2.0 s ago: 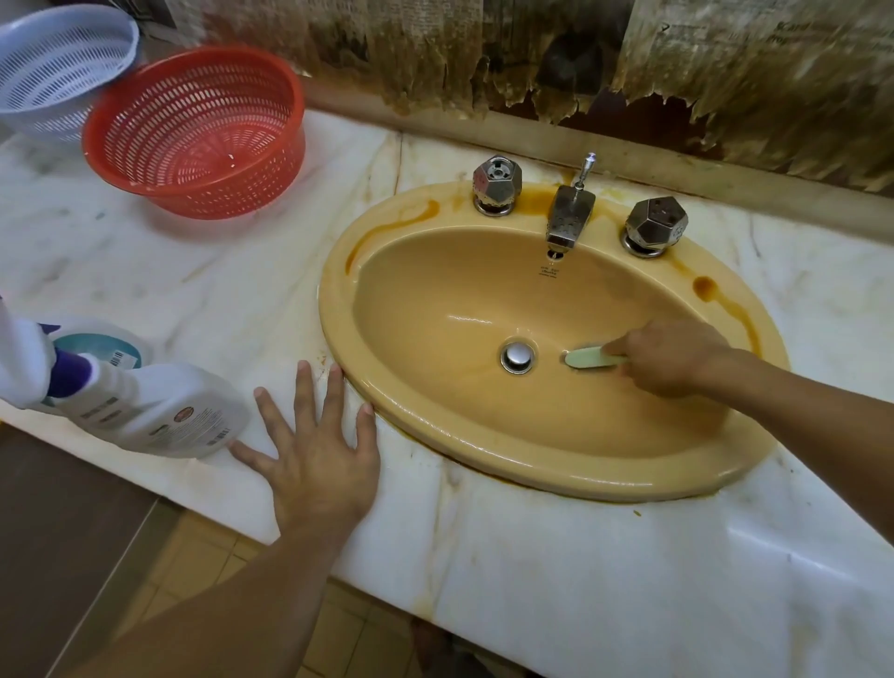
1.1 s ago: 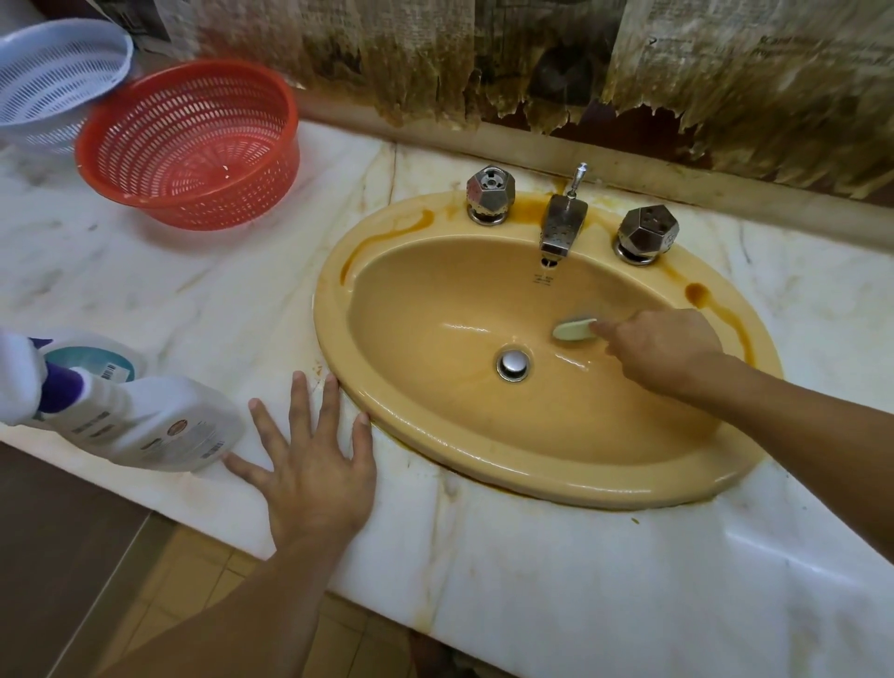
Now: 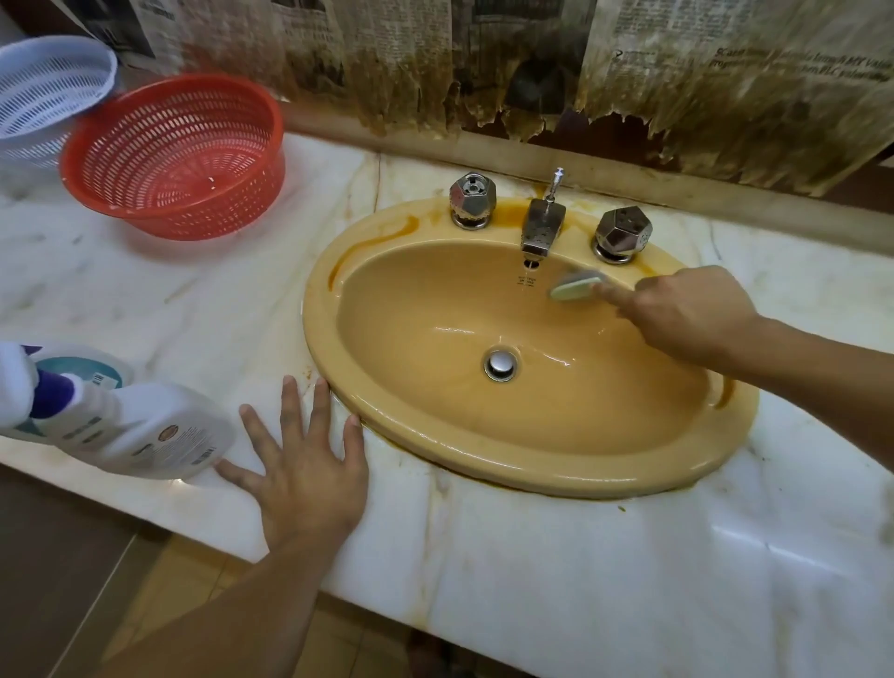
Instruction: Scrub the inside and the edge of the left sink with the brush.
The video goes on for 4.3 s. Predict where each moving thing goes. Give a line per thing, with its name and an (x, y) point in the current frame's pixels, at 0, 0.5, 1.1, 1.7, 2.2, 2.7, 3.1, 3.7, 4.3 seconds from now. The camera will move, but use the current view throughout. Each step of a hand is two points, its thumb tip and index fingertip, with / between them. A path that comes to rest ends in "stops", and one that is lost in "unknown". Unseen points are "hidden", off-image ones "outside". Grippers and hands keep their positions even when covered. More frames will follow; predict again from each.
light green scrub brush: (584, 288) (514, 284) (546, 287) (555, 283) (539, 310) (523, 337) (530, 336) (502, 337) (489, 338)
left hand: (347, 418)/(314, 380) (347, 418)/(314, 381) (347, 418)/(316, 381) (346, 418)/(315, 381) (347, 419)/(314, 381) (346, 418)/(315, 380) (345, 416)/(313, 380) (419, 358)/(428, 379) (491, 337)/(500, 354)
right hand: (625, 305)/(591, 278) (559, 293)/(522, 273) (583, 297)/(550, 271) (584, 306)/(567, 275) (559, 310)/(541, 288) (546, 339)/(531, 319) (545, 345)/(540, 327) (531, 394)/(517, 355) (650, 407)/(645, 378)

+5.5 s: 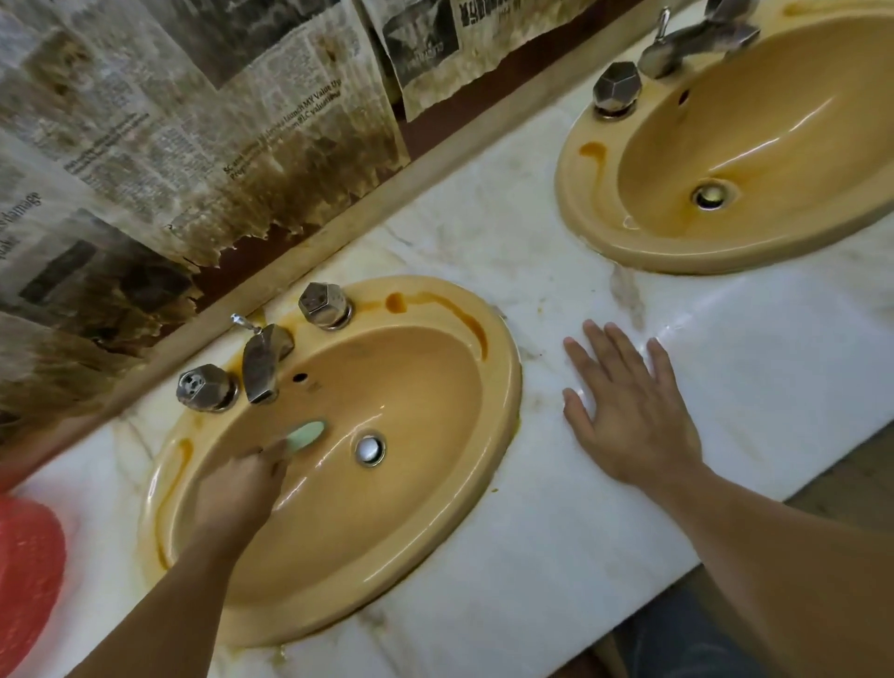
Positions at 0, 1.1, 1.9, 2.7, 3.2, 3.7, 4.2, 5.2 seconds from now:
light green scrub brush: (299, 439) (290, 402) (257, 436) (240, 554) (284, 562) (317, 555) (351, 537) (432, 452)
left hand: (283, 457)/(289, 438) (259, 433)/(265, 416) (208, 474)/(216, 452) (208, 551)/(202, 552) (267, 568)/(258, 566) (302, 561)/(302, 560) (333, 550)/(329, 553) (413, 468)/(411, 468)
right hand: (576, 388)/(580, 337) (574, 390)/(580, 340) (573, 389)/(580, 339) (572, 391)/(580, 340) (572, 390)/(581, 339) (561, 395)/(575, 337) stops

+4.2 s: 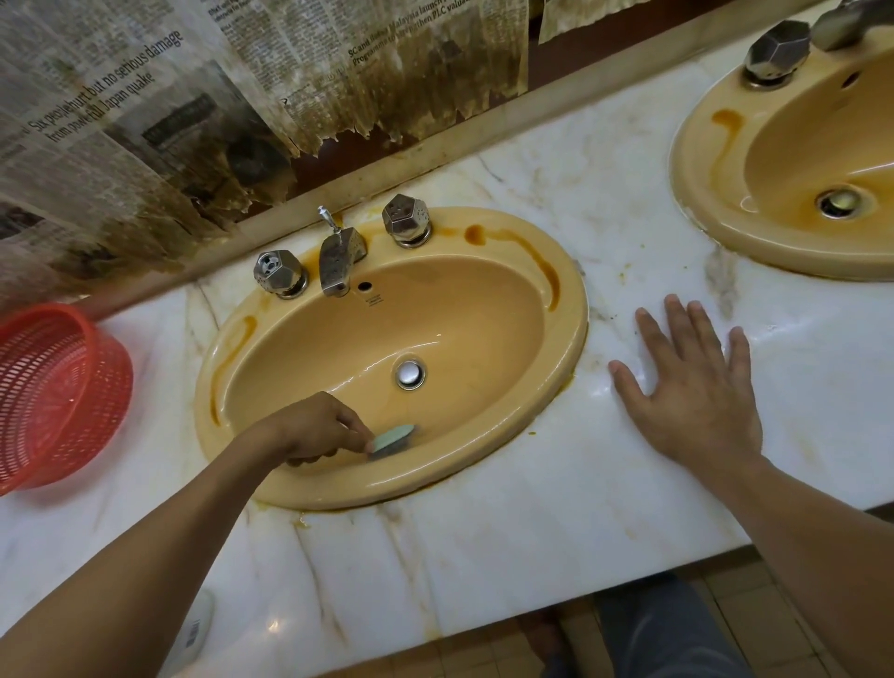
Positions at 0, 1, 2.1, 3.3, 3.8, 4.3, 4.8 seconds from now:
light green scrub brush: (384, 440) (474, 387) (376, 433) (452, 409) (383, 410) (395, 411) (399, 384)
left hand: (366, 446)/(362, 448) (453, 397)/(450, 396) (354, 441)/(356, 440) (439, 411)/(439, 410) (366, 414)/(370, 406) (379, 417)/(385, 403) (366, 387)/(372, 388)

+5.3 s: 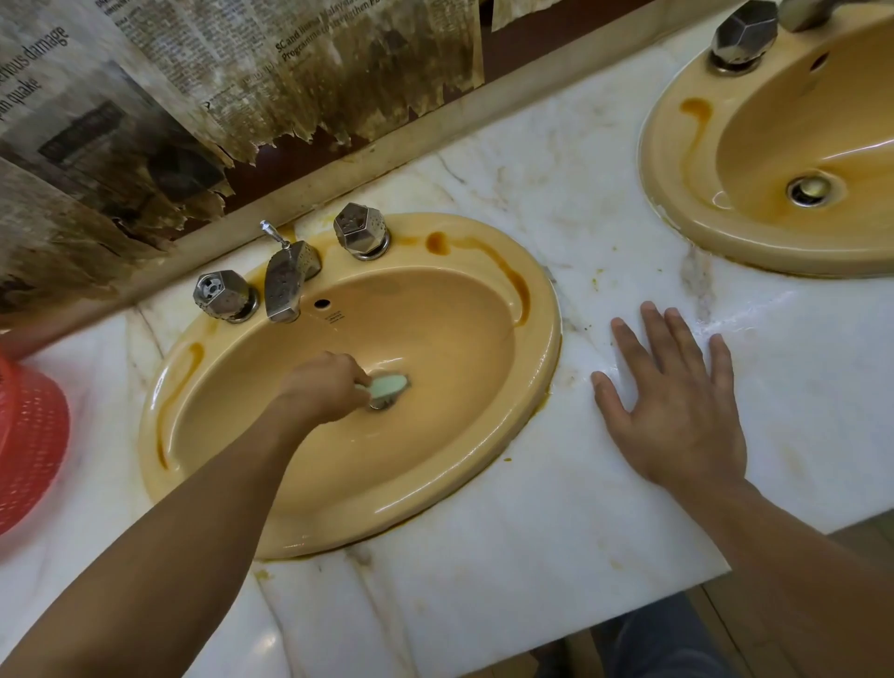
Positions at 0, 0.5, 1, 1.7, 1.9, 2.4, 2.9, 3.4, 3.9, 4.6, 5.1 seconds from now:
light green scrub brush: (383, 387) (317, 395) (350, 375) (340, 393) (330, 411) (308, 410) (326, 401) (343, 366) (315, 307) (338, 276) (337, 274)
left hand: (363, 392)/(366, 378) (308, 407)/(309, 402) (346, 385)/(340, 370) (335, 420)/(332, 386) (337, 446)/(287, 390) (346, 465)/(163, 403) (318, 524)/(143, 477) (170, 573)/(120, 551) (194, 555)/(151, 525) (193, 551)/(154, 522) (197, 528)/(156, 504)
right hand: (610, 373)/(633, 319) (610, 373)/(633, 318) (610, 374)/(633, 319) (608, 375)/(626, 323) (546, 379)/(543, 358) (298, 398)/(325, 437) (315, 394)/(315, 438) (361, 399)/(361, 367) (321, 320)/(326, 281) (345, 282)/(361, 283) (352, 291)/(351, 267)

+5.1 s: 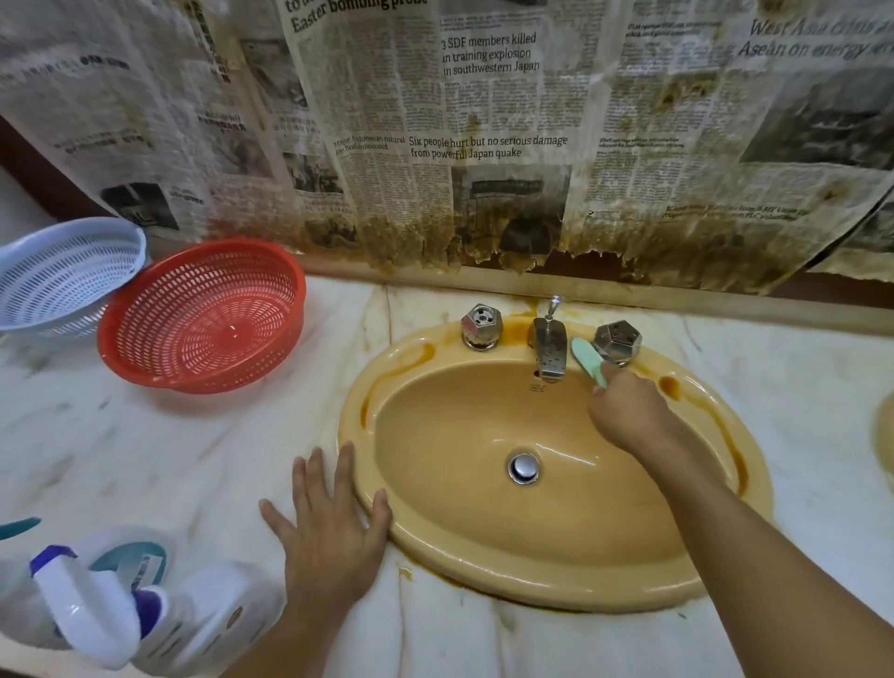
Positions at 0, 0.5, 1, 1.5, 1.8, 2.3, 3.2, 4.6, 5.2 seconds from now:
light green scrub brush: (592, 365) (579, 344) (577, 343) (607, 378) (585, 356) (578, 350) (577, 353) (555, 339) (580, 354)
right hand: (604, 387)/(601, 366) (590, 364)/(587, 347) (585, 363)/(586, 348) (621, 394)/(611, 375) (592, 371)/(589, 354) (589, 369)/(578, 370) (593, 374)/(582, 376) (575, 342)/(557, 328) (604, 366)/(584, 345)

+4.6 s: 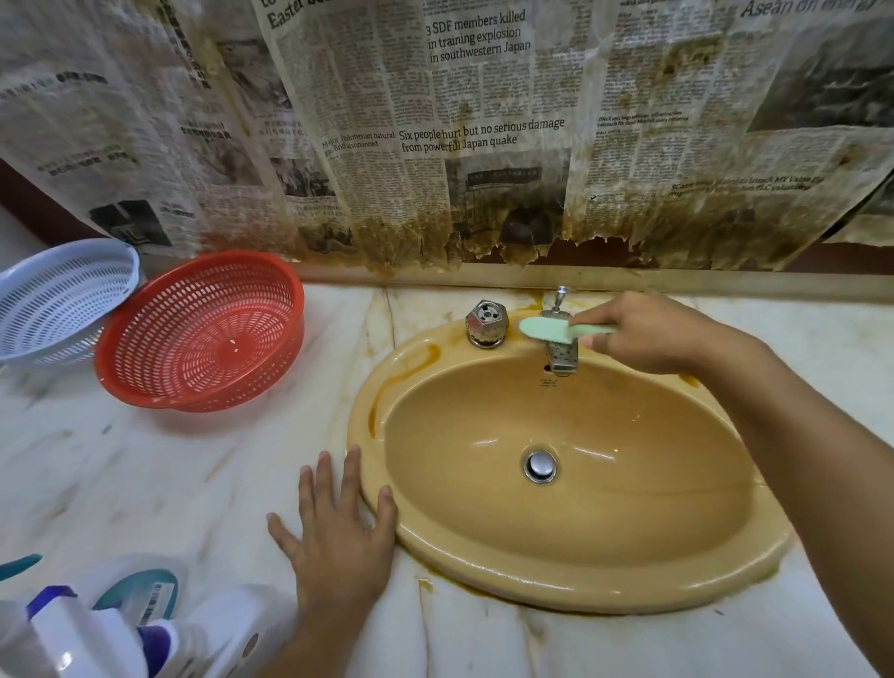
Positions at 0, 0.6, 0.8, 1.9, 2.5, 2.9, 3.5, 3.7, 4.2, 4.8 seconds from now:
light green scrub brush: (564, 331) (592, 346) (588, 351) (650, 371) (596, 361) (587, 357) (578, 361) (593, 365) (611, 392) (564, 400)
right hand: (585, 333)/(565, 320) (618, 356)/(595, 336) (612, 357)/(589, 335) (675, 382)/(656, 364) (618, 384)/(606, 354) (604, 369)/(590, 346) (632, 380)/(600, 354) (649, 395)/(620, 370) (629, 416)/(622, 384) (574, 415)/(550, 403)

